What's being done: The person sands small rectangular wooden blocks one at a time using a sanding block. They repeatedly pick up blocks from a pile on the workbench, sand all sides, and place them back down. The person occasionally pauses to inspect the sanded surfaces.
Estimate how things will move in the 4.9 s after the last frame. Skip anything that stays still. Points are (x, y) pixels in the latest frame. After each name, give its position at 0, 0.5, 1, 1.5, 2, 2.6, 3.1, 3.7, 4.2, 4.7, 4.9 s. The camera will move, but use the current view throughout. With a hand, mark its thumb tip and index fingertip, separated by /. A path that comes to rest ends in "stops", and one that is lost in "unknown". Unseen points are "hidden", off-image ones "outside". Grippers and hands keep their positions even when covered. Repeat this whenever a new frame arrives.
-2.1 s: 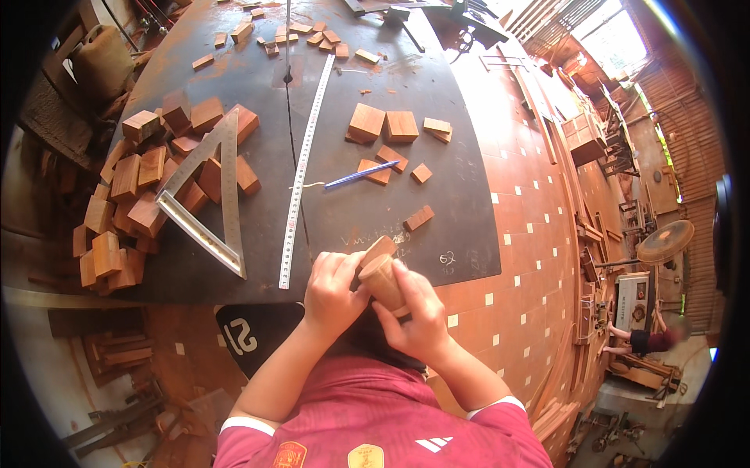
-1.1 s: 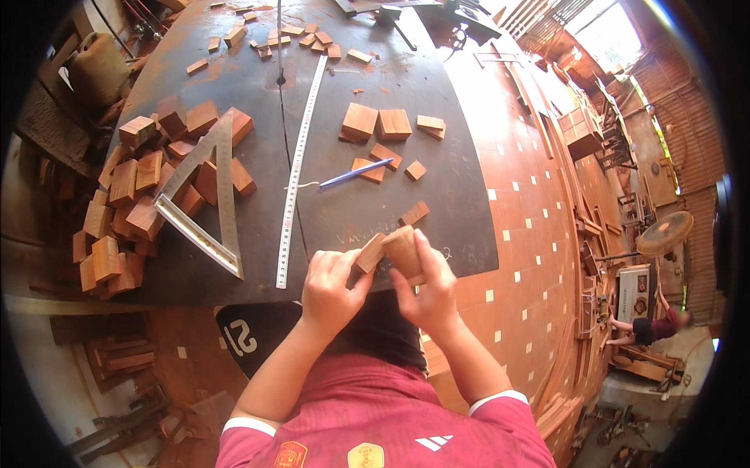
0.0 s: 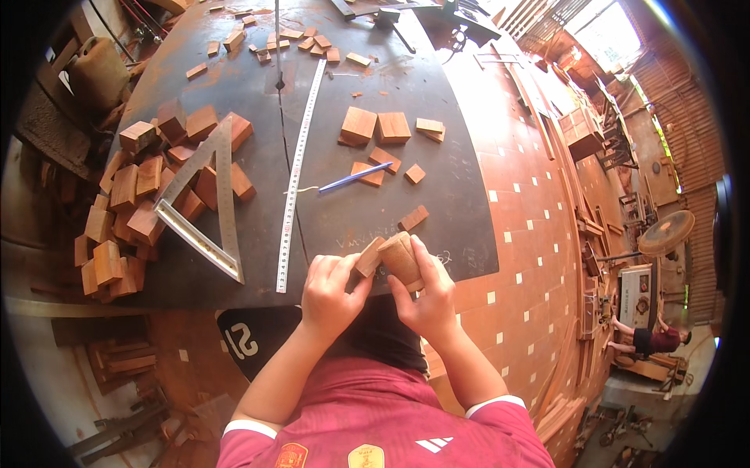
sandpaper-wrapped sanding block: (402, 260) (401, 262) (383, 282) (384, 280) (431, 265) (402, 261) (381, 230) (352, 248) (350, 245) (375, 226) (396, 228)
small rectangular wooden block: (369, 257) (370, 256) (373, 255) (373, 256) (371, 253) (357, 245) (354, 249) (342, 266) (340, 265) (356, 253) (357, 244)
left hand: (364, 275)/(357, 257) (365, 272)/(357, 257) (366, 275)/(359, 256) (363, 279)/(358, 258) (367, 271)/(354, 253) (356, 268)/(335, 243) (354, 269)/(338, 252) (357, 266)/(338, 256) (355, 265)/(337, 258) (353, 272)/(340, 255) (347, 266)/(338, 242)
right hand: (391, 280)/(413, 236) (393, 282)/(414, 239) (377, 302)/(393, 256) (378, 300)/(395, 256) (415, 278)/(444, 243) (390, 278)/(415, 235) (375, 250)/(388, 203) (362, 267)/(355, 221) (354, 268)/(350, 222) (375, 246)/(381, 198) (385, 248)/(405, 202)

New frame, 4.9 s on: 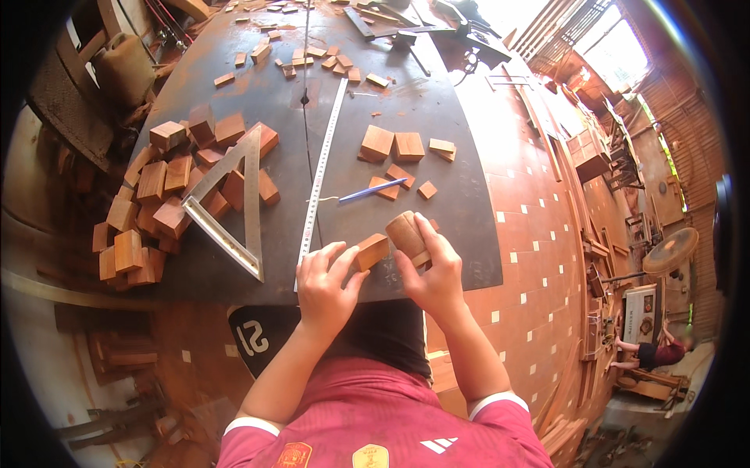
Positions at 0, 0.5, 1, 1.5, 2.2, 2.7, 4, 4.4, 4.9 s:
sandpaper-wrapped sanding block: (408, 238) (402, 267) (391, 291) (396, 281) (391, 297) (392, 284) (398, 253) (398, 260) (389, 259)
left hand: (360, 272)/(353, 249) (372, 284)/(364, 263) (369, 286)/(367, 265) (371, 287)/(368, 264) (371, 286)/(369, 263) (372, 282)/(368, 259) (372, 277)/(366, 253) (373, 276)/(365, 254) (367, 279)/(364, 254)
right hand: (397, 255)/(416, 214) (392, 287)/(414, 242) (377, 305)/(405, 260) (380, 293)/(410, 247) (375, 311)/(403, 263) (376, 294)/(409, 249) (382, 264)/(416, 225) (380, 272)/(414, 231) (373, 268)/(405, 224)

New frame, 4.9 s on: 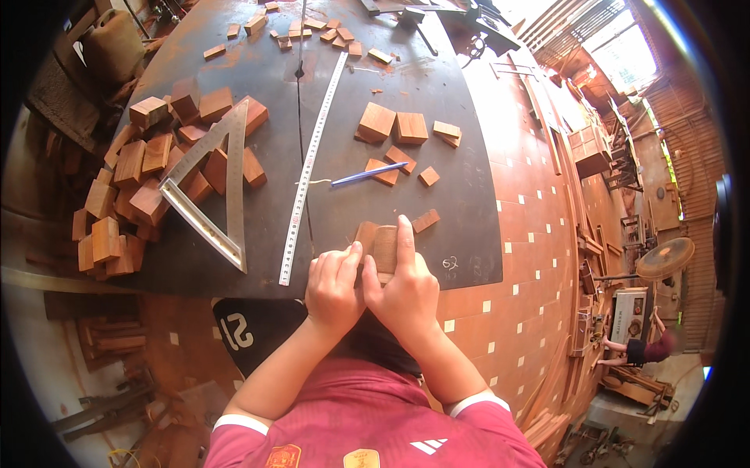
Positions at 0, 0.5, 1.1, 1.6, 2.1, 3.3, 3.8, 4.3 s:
sandpaper-wrapped sanding block: (386, 252) (382, 249) (375, 281) (381, 275) (378, 248) (395, 248) (390, 255) (382, 278)
right hand: (367, 260)/(405, 214) (366, 262)/(403, 218) (359, 295)/(391, 249) (365, 290)/(395, 244) (361, 263)/(396, 220) (380, 260)/(411, 217) (375, 266)/(406, 220) (366, 290)/(398, 242)

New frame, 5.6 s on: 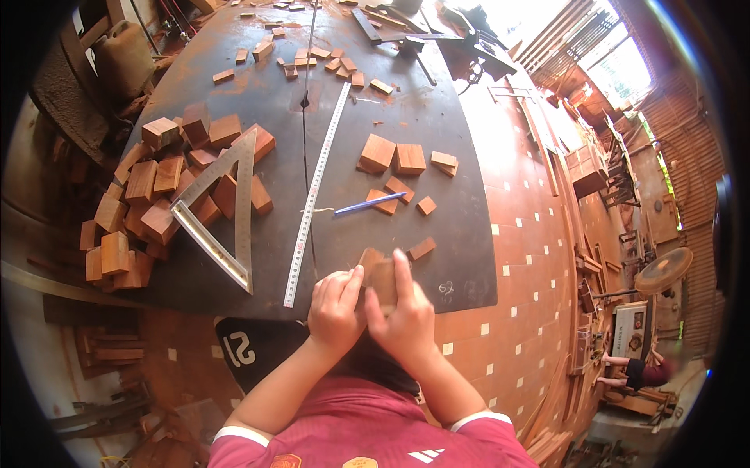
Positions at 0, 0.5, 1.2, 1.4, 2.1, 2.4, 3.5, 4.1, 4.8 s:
sandpaper-wrapped sanding block: (384, 283) (394, 262) (386, 284) (379, 298) (385, 278) (384, 286) (376, 297) (381, 266) (385, 271)
right hand: (367, 293)/(400, 248) (374, 277)/(406, 234) (369, 294)/(401, 252) (364, 307)/(396, 264) (369, 288)/(403, 246) (366, 295)/(400, 252) (360, 306)/(392, 263) (364, 280)/(400, 238) (366, 285)/(401, 243)

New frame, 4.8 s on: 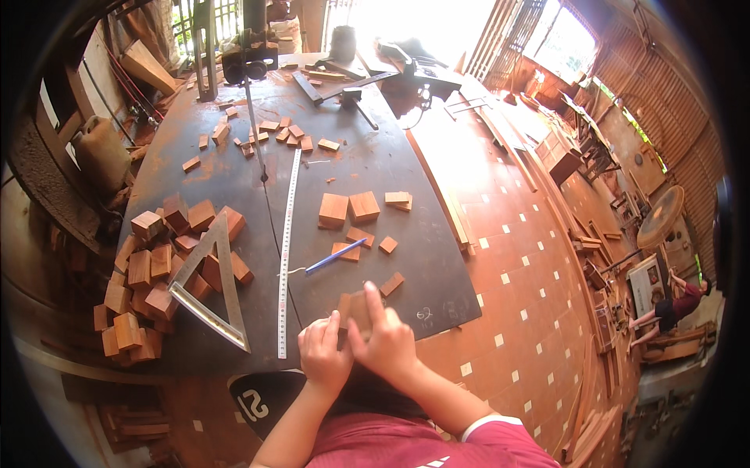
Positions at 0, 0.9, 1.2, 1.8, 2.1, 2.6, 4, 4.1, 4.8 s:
sandpaper-wrapped sanding block: (361, 312) (366, 329) (356, 326) (362, 314) (348, 342) (352, 319) (361, 308) (358, 314) (351, 330)
right hand: (348, 328)/(369, 285) (355, 339)/(373, 298) (348, 343)/(364, 300) (348, 327)/(370, 284) (336, 353)/(353, 307) (342, 336)/(361, 293) (348, 327)/(368, 284) (347, 327)/(367, 285) (340, 346)/(360, 301)

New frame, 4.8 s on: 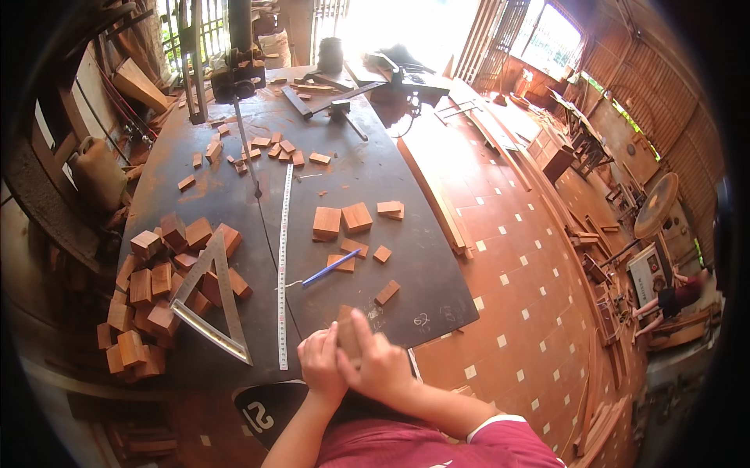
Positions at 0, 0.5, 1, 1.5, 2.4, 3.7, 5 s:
sandpaper-wrapped sanding block: (349, 339) (356, 333) (352, 335) (351, 343) (417, 319) (430, 331) (375, 340)
small rectangular wooden block: (345, 318) (345, 320) (345, 318) (345, 318) (343, 322) (316, 306) (338, 336)
left hand: (345, 345)/(334, 323) (345, 344)/(334, 323) (345, 345)/(334, 325) (345, 343)/(334, 324) (352, 338)/(333, 318) (313, 320)/(304, 303) (341, 345)/(331, 328)
right hand: (340, 356)/(357, 311) (345, 349)/(362, 305) (344, 350)/(363, 307) (340, 355)/(355, 309) (440, 314)/(411, 293) (445, 333)/(426, 301) (363, 358)/(380, 310)

